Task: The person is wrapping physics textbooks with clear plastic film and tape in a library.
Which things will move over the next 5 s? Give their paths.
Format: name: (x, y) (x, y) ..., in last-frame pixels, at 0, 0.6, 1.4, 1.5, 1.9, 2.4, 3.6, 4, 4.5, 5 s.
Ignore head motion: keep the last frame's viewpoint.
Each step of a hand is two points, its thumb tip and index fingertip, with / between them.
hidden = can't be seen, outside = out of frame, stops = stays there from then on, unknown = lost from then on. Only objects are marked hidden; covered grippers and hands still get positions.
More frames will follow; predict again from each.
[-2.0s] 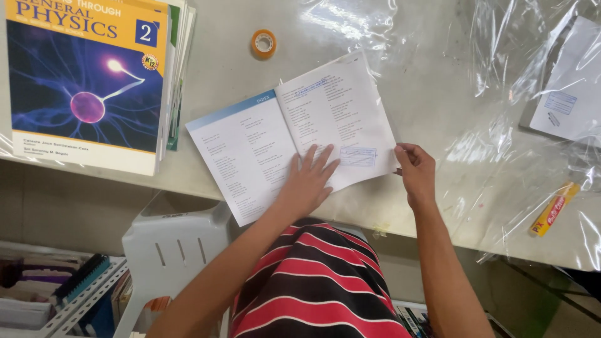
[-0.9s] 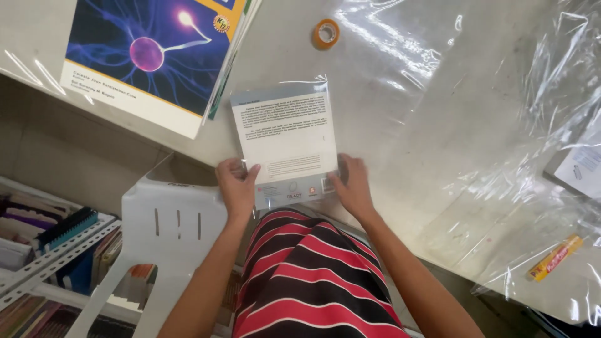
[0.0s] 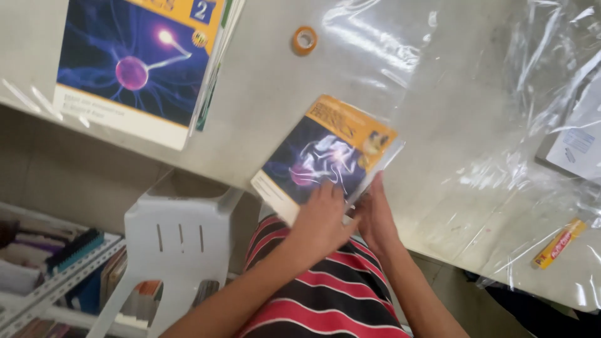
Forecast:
plastic-covered physics textbook: (326, 160) (345, 163) (352, 165) (348, 167) stops
crumpled wad of yellowish tape: (398, 237) (398, 237) (398, 237) (398, 237) (398, 237) (393, 242) (306, 253) (252, 204) hidden hidden
left hand: (349, 212)/(334, 193) (312, 174)/(294, 149) (309, 181)/(301, 155) (309, 182)/(300, 156) (309, 183)/(300, 157) (308, 186)/(301, 160) (294, 259)/(312, 241) (248, 212)/(259, 199) (237, 148)/(249, 137) (247, 145)/(239, 124)
right hand: (382, 175)/(345, 172) (364, 189)/(374, 181) (462, 134)/(463, 131) (495, 132)/(501, 126) (427, 239)/(413, 245) (388, 237)/(378, 246) (337, 242)/(309, 217) (263, 201)/(279, 178) (341, 195)/(363, 186) (359, 202)/(381, 198)

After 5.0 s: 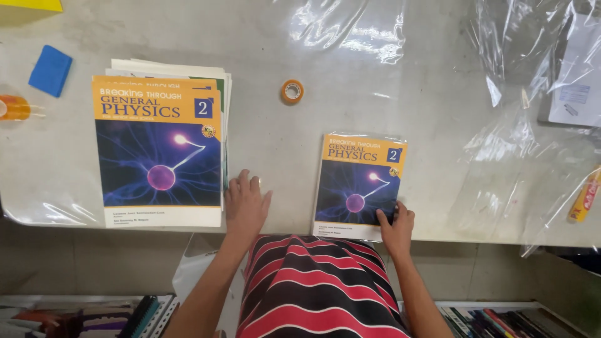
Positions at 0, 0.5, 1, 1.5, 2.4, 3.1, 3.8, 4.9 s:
plastic-covered physics textbook: (360, 186) (363, 188) (356, 193) (361, 175) (375, 34) (383, 19) (378, 38) (378, 38)
uncovered physics textbook: (160, 155) (160, 155) (160, 155) (160, 155) (160, 155) (160, 155) (167, 157) (371, 202)
left hand: (268, 195)/(257, 180) (279, 162)/(276, 156) (304, 119)/(297, 95) (338, 179)/(315, 160) (361, 74)/(345, 32) (361, 96)/(351, 48) (147, 157)/(100, 148) (341, 209)/(333, 188)
right hand: (379, 212)/(399, 202) (382, 213)/(401, 201) (380, 212)/(387, 211) (378, 197)/(380, 191) (395, 59)/(412, 46) (403, 79)/(415, 73) (225, 191)/(233, 163) (403, 224)/(412, 210)

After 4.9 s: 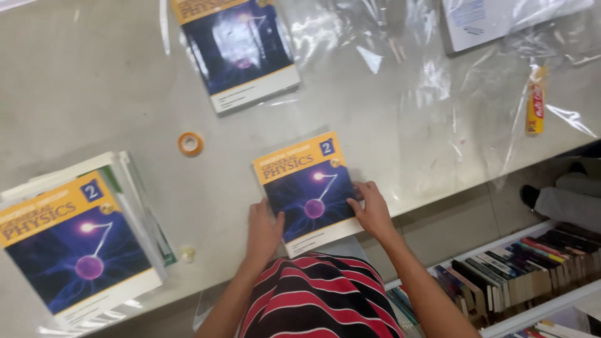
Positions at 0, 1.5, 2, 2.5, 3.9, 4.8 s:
uncovered physics textbook: (308, 194) (296, 199) (309, 196) stops
large clear plastic sheet: (460, 66) (443, 33) (332, 94) (247, 68) (260, 93) (245, 79)
left hand: (282, 214)/(267, 198) (265, 210)/(249, 200) (218, 182)/(268, 168) (193, 192)/(205, 193) (127, 225)/(105, 209) (115, 145)/(98, 133)
right hand: (349, 201)/(353, 183) outside (277, 278)/(271, 266) (420, 155)/(460, 136) (385, 167)/(378, 160) (321, 196)/(329, 173)

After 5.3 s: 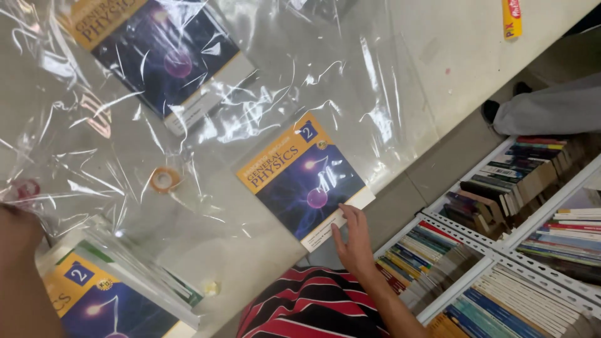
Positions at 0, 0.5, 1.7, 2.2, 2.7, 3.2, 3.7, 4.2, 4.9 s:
book with stamped white inside cover: outside outside outside outside outside (317, 263) (311, 256) (313, 261) (304, 283)
red-handled scissors: (21, 191) outside (391, 95) (388, 100) (394, 132) (404, 182) stops
left hand: (30, 193)/(32, 190) outside (367, 117)/(376, 94) (362, 122)/(374, 99) (395, 225)/(396, 162) (273, 261)/(266, 247) (264, 256)/(254, 248) (259, 256)/(251, 242) (247, 267)/(229, 253)
right hand: (334, 225)/(341, 203) (338, 213)/(343, 195) outside outside outside (377, 218)/(375, 207) (405, 178)/(406, 172) (417, 197)/(419, 194) (324, 184)/(306, 183)

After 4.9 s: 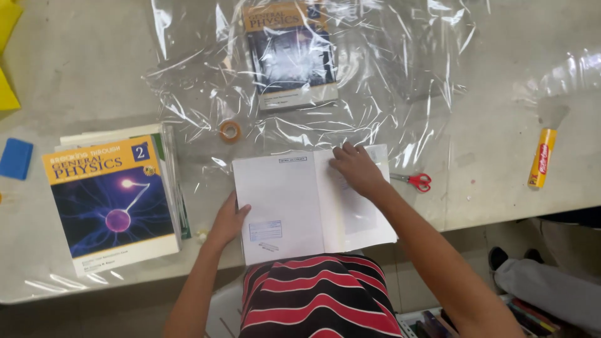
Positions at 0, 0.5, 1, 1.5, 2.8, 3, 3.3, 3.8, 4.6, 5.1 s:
book with stamped white inside cover: (316, 204) (316, 205) (311, 200) (310, 199) (313, 197) (313, 196) stops
left hand: (247, 207)/(239, 189) (326, 202)/(322, 170) (324, 199)/(320, 167) (322, 199)/(320, 167) (316, 158)/(324, 150) (310, 156)/(321, 146) (316, 154)/(322, 150) (320, 157)/(317, 145) (319, 146)/(319, 143) (314, 155)/(314, 154)
right hand: (346, 170)/(334, 163) (369, 179)/(358, 174) (400, 188)/(387, 185) (455, 177)/(442, 176) (450, 186)/(446, 185) (445, 186)/(455, 175) (343, 199)/(346, 177) (338, 201)/(339, 179) stops

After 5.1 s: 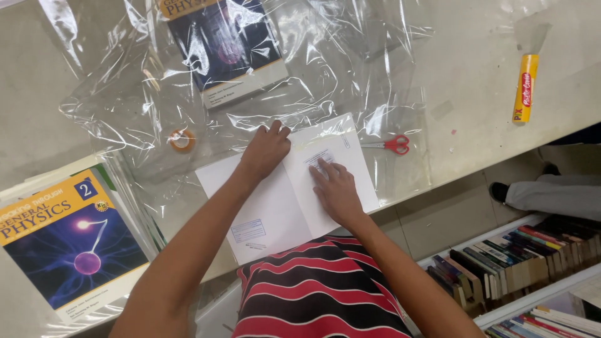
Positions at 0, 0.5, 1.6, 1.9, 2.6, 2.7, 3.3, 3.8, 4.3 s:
left hand: (280, 149)/(280, 148) (283, 148)/(285, 140) (305, 149)/(297, 145) (299, 145)/(296, 148) (300, 144)/(300, 148) (300, 143)/(301, 147) (289, 163)/(281, 146) stops
right hand: (316, 190)/(312, 167) (316, 191)/(311, 168) (318, 191)/(313, 168) (319, 192)/(314, 169) (320, 191)/(312, 169) (319, 191)/(312, 169) (313, 169)/(305, 157) (315, 152)/(307, 149) (338, 136)/(327, 135)

